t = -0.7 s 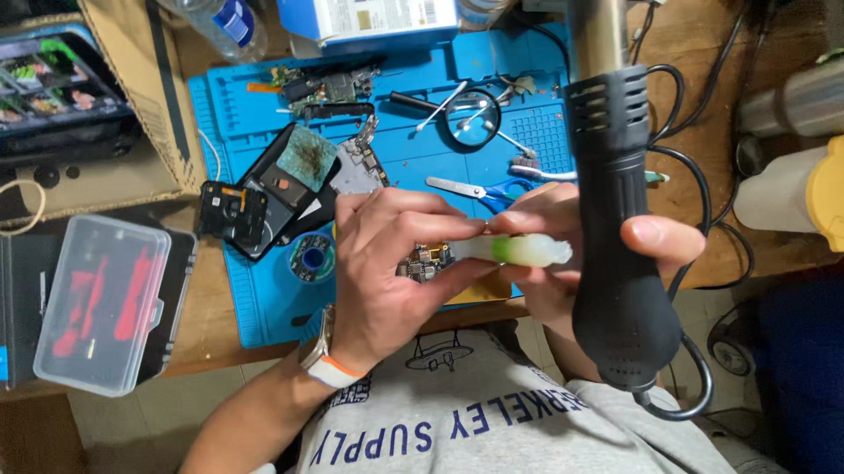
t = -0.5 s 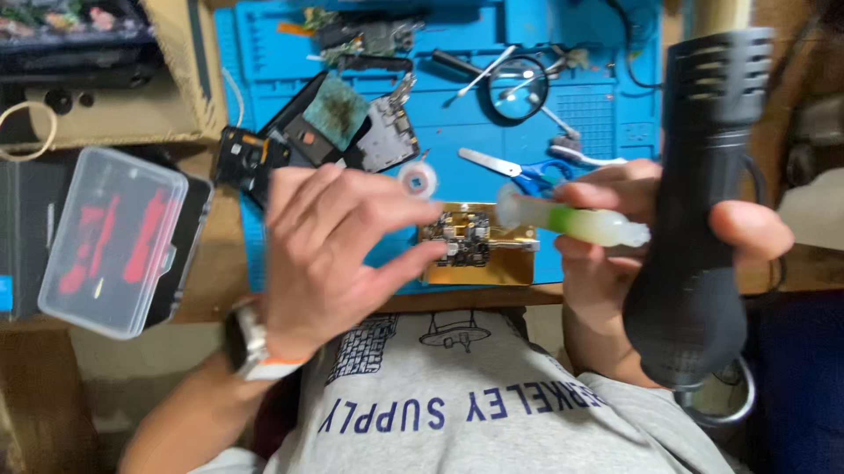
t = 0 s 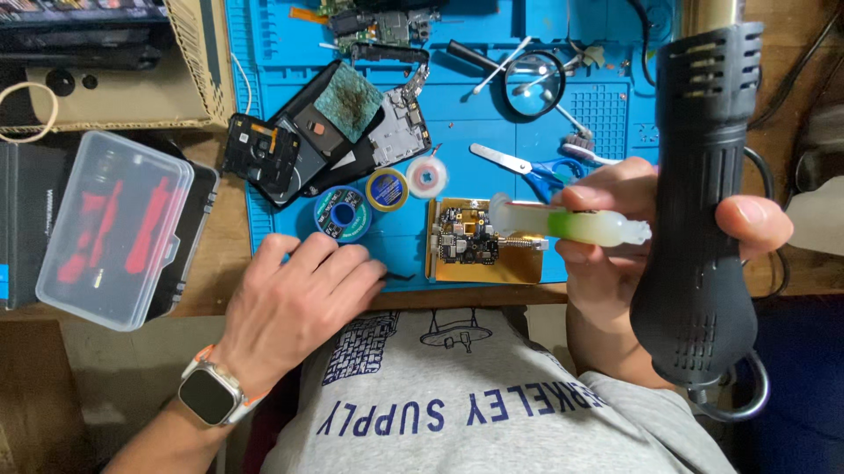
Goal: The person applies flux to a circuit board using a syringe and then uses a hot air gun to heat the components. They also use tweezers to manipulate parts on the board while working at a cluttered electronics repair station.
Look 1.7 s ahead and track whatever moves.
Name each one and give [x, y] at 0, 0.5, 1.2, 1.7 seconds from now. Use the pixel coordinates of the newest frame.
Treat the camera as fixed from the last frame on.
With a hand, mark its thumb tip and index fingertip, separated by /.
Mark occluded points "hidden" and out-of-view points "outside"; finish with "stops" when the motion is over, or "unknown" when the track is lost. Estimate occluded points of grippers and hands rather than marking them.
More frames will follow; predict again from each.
black hot air gun: [699, 204] [745, 207] [715, 187] [695, 182]
flux syringe with green stopper: [567, 224] [596, 234] [563, 237] [546, 240]
thin black tweezers: [390, 276] [404, 228] [437, 245] hidden
left hand: [380, 270]/[371, 280] [391, 250]/[362, 237] [451, 259]/[417, 234] [460, 253]/[438, 238]
right hand: [579, 239]/[571, 200] [610, 256]/[604, 228] [561, 239]/[749, 203] [553, 265]/[722, 202]

